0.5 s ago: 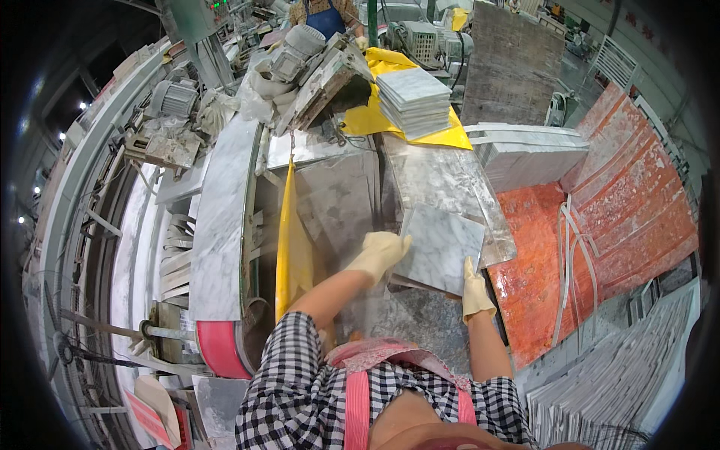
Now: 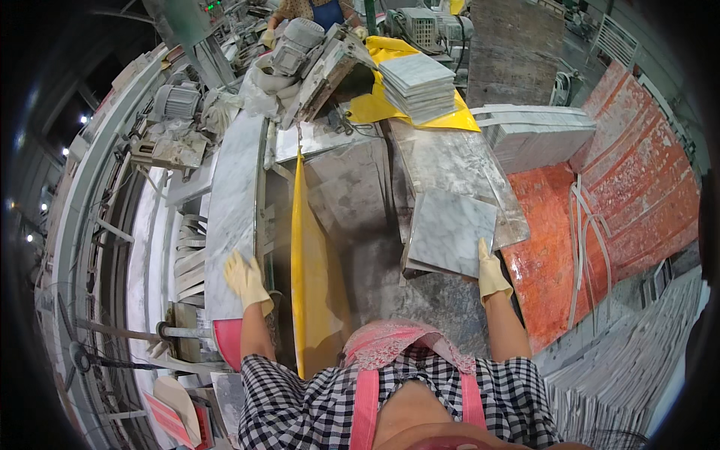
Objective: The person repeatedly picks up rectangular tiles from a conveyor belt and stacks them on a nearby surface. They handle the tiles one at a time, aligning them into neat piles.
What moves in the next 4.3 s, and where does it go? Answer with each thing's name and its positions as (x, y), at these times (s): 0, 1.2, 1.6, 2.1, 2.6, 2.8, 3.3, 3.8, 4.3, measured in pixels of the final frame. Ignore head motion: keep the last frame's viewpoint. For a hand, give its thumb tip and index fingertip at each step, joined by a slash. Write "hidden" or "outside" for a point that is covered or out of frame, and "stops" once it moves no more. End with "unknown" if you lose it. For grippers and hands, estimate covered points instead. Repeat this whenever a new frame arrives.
left hand: (253, 254)/(237, 246) (241, 266)/(235, 263) (242, 267)/(235, 263) (242, 268)/(236, 265) (241, 268)/(239, 268) (234, 263)/(231, 265) (232, 257)/(223, 256) (234, 262)/(226, 263) (249, 273)/(248, 273)
right hand: (482, 238)/(476, 248) (480, 240)/(477, 254) (480, 239)/(477, 254) (481, 239)/(478, 253) (480, 241)/(469, 250) (473, 243)/(473, 251) (462, 272)/(463, 233) (456, 258)/(467, 237) (479, 241)/(474, 250)

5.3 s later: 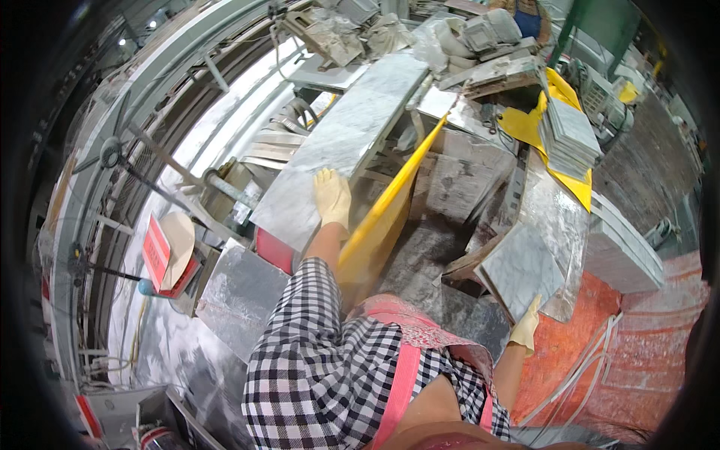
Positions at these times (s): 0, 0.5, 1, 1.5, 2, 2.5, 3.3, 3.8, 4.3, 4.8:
square white marble tile: (295, 210) (295, 210) (295, 210) (295, 210) (285, 220) (287, 217) (308, 215) (544, 287) (561, 307) (557, 302)
left hand: (342, 176)/(334, 172) (344, 179)/(335, 173) (343, 179)/(333, 171) (340, 178)/(331, 172) (262, 215)/(248, 209) (255, 224)/(245, 224) (304, 194)/(296, 188) (459, 222)/(465, 207) (502, 228)/(494, 224) (495, 213)/(467, 203)
right hand: (541, 293)/(527, 298) (541, 293)/(526, 298) (540, 294)/(525, 299) (540, 295)/(526, 298) (539, 297)/(522, 300) (534, 299)/(525, 304) (523, 292)/(516, 291) (512, 299)/(528, 282) (522, 280)/(515, 271) (505, 267)/(493, 268)

